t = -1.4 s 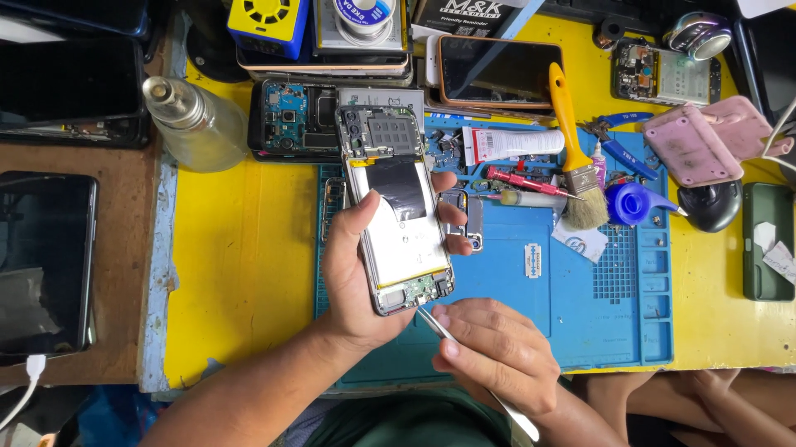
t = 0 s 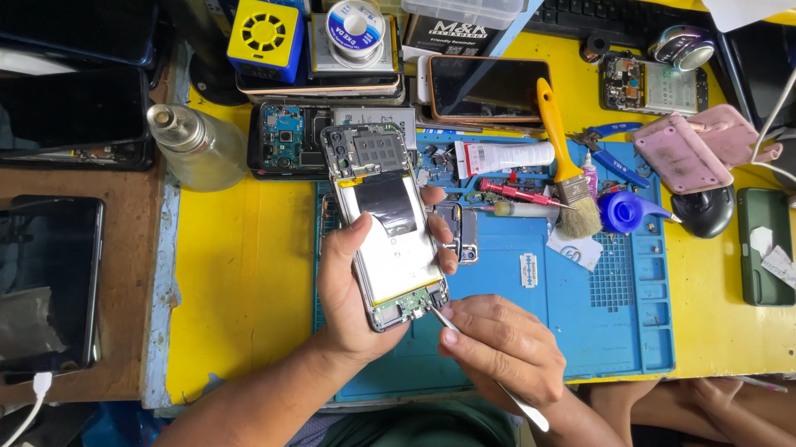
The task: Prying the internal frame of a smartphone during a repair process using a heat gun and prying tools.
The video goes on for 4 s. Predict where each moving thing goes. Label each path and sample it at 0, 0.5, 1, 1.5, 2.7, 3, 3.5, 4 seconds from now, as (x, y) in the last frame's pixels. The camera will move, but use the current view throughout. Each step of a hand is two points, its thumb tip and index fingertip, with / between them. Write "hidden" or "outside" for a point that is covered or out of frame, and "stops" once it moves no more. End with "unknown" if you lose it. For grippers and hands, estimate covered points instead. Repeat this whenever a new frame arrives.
opened smartphone with exposed battery: (386, 226) (388, 227) (388, 229) (386, 234) (394, 236) (390, 235) (392, 211) (400, 200)
metal tweezers: (490, 370) (495, 369) (487, 378) (485, 388) (496, 387) (483, 409) (503, 398) (475, 400)
small green charging circuit board: (410, 305) (412, 307) (412, 309) (420, 318) (428, 319) (429, 322) (443, 318) (441, 329)
left hand: (363, 221)/(426, 196) (367, 223)/(436, 201) (367, 226)/(434, 200) (393, 267)/(430, 206) (414, 280)/(421, 206) (409, 278)/(422, 208) (405, 230)/(422, 187) (360, 182)/(433, 174)
right hand: (438, 343)/(443, 332) (439, 350)/(444, 336) (442, 356)/(444, 340) (428, 364)/(419, 333) (425, 355)/(435, 343) (425, 361)/(431, 346) (448, 352)/(455, 339) (441, 362)/(448, 357)

